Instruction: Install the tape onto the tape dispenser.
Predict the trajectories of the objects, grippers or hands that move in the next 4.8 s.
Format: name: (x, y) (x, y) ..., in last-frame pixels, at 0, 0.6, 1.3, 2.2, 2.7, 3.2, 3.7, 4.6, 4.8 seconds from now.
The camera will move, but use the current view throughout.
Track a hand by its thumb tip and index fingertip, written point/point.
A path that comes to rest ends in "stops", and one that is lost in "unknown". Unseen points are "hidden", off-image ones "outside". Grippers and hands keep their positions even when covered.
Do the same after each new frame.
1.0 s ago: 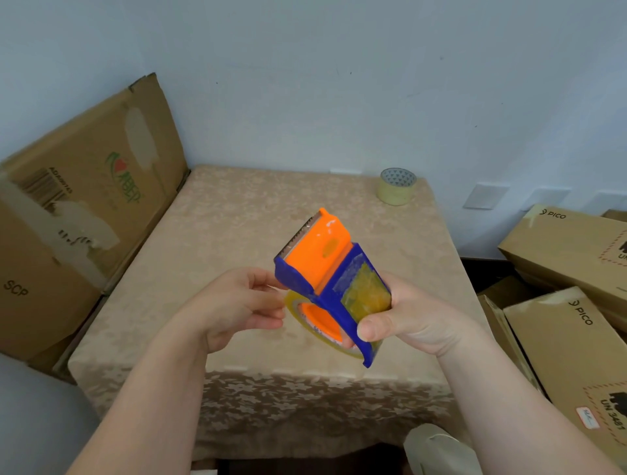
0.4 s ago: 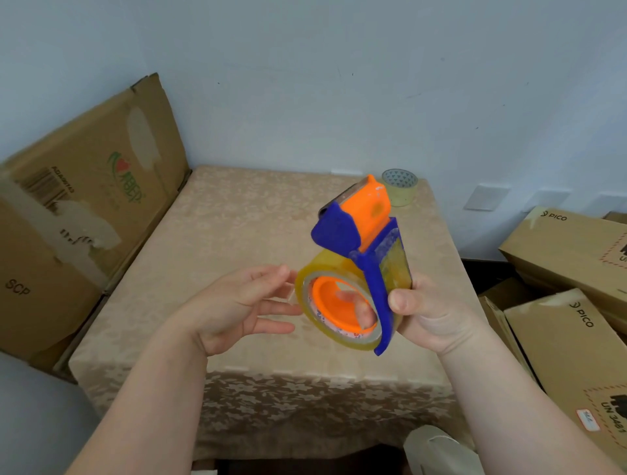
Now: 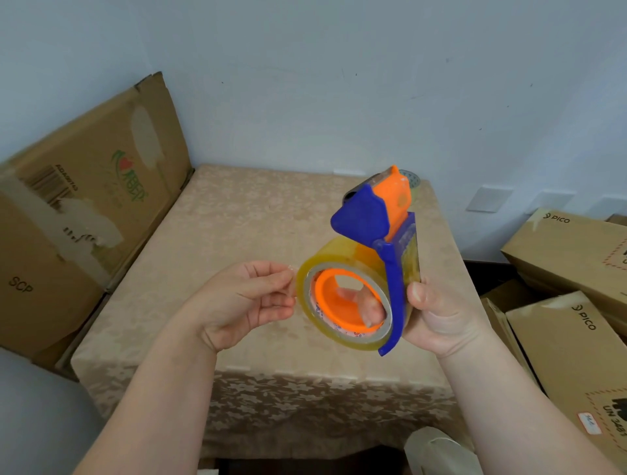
orange and blue tape dispenser with yellowish tape roll: (364, 266) (330, 298) (329, 267) (376, 247) (324, 293) (339, 307) (349, 307) (340, 248) (324, 241)
left hand: (293, 276)/(305, 281) (310, 274)/(318, 269) (291, 244)/(318, 253) (292, 222)/(304, 226) (278, 256)/(273, 267) (238, 267)/(237, 273) (245, 256)/(247, 270) (331, 268)/(333, 269) (319, 266)/(329, 257)
right hand: (411, 287)/(364, 287) (355, 321)/(325, 324) (315, 312)/(345, 269) (345, 255)/(387, 265) (335, 339)/(340, 308) (343, 293)/(346, 302) (340, 290)/(364, 308) (352, 242)/(332, 244) (322, 260)/(323, 247)

